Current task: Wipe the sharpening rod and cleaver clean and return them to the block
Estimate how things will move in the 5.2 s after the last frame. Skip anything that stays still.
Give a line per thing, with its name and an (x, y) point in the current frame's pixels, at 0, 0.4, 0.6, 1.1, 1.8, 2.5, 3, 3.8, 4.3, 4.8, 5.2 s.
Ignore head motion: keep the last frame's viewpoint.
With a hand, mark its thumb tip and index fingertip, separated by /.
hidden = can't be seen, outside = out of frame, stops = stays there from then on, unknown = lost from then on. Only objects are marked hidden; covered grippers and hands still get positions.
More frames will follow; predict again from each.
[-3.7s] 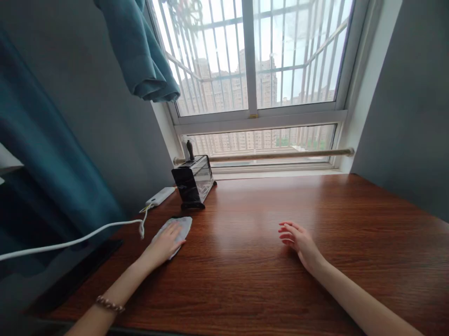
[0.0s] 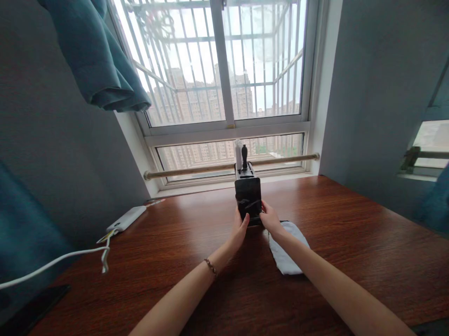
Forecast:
left hand: (247, 213)/(245, 202) (249, 207)/(246, 199) (245, 221)/(241, 207) (257, 252)/(264, 239) (257, 251)/(264, 243) (257, 252)/(263, 245) (257, 252)/(263, 244) (252, 239)/(246, 222) stops
right hand: (254, 206)/(254, 201) (253, 202)/(253, 197) (261, 212)/(261, 205) (272, 233)/(268, 223) stops

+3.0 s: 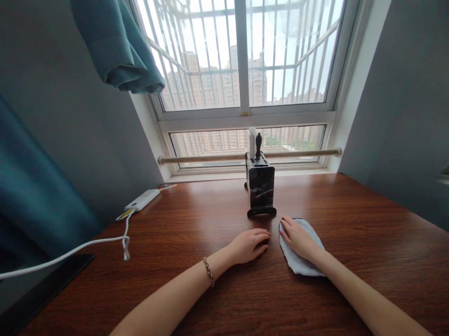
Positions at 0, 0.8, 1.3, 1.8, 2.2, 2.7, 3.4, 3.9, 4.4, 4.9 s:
pale blue and black cloth: (302, 247) (302, 247) (302, 247) (302, 247) (302, 247) (302, 247) (289, 258) (288, 260) (282, 253) (279, 251)
left hand: (268, 247)/(274, 240) (263, 233)/(257, 216) (264, 235)/(256, 215) (264, 233)/(256, 214) (263, 232)/(257, 214) (262, 237)/(267, 235) (272, 257)/(277, 252) (274, 256)/(279, 245) (272, 254)/(275, 246) (258, 224)/(263, 220)
right hand: (281, 230)/(279, 221) (281, 230)/(278, 221) (281, 230)/(279, 221) (281, 230)/(278, 221) (281, 230)/(279, 221) (281, 230)/(278, 222) (276, 222)/(273, 219) (272, 229)/(269, 224) (276, 250)/(268, 236) (265, 255)/(269, 231)

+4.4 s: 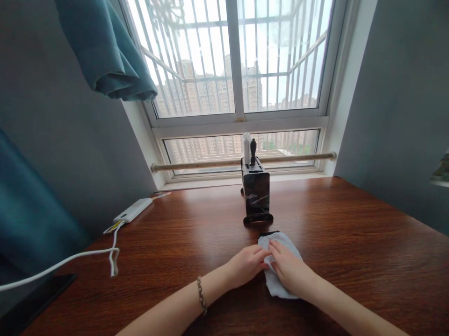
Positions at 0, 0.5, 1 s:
left hand: (270, 267)/(273, 257) (254, 234)/(259, 230) (258, 154)/(254, 148)
right hand: (274, 262)/(266, 246) (263, 268)/(266, 241) (265, 271)/(267, 240)

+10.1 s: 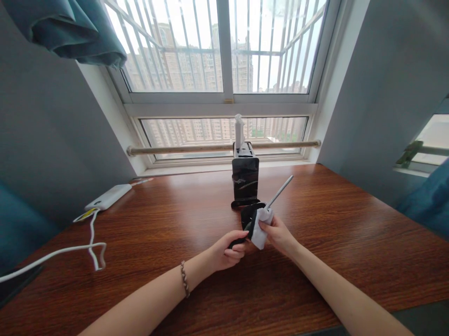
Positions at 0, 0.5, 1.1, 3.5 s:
black-handled sharpening rod: (262, 214) (262, 212) (251, 204) (268, 226)
left hand: (247, 232)/(237, 248) (249, 233)/(250, 243) (246, 228)/(246, 233) (260, 248)/(257, 250)
right hand: (258, 222)/(257, 216) (260, 216)/(257, 218) (264, 211)/(263, 209) unknown

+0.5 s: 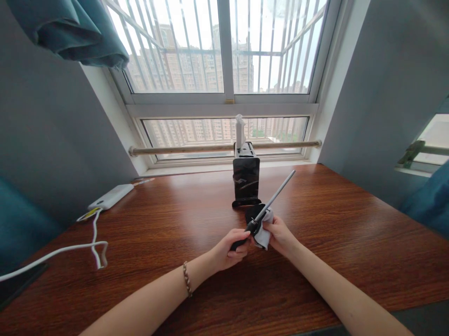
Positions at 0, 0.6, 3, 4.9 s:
pale blue and black cloth: (261, 226) (265, 219) hidden (315, 202)
black-handled sharpening rod: (262, 212) (252, 204) (268, 225) (273, 231)
left hand: (250, 233)/(251, 242) (246, 228)/(247, 232) (261, 247)/(257, 249) (260, 239)/(258, 256)
right hand: (260, 216)/(258, 217) (265, 211)/(264, 209) unknown

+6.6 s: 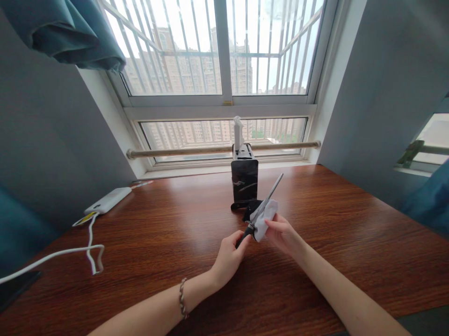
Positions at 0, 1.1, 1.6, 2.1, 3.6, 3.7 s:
pale blue and black cloth: (262, 217) hidden hidden (301, 198) (265, 233) hidden
black-handled sharpening rod: (259, 213) (269, 227) (269, 225) (267, 227) (205, 120) (205, 102)
left hand: (250, 236)/(250, 245) (257, 240)/(253, 252) (258, 245)/(252, 250) (253, 234)/(253, 251) (178, 83)/(185, 83) (179, 59)/(183, 60)

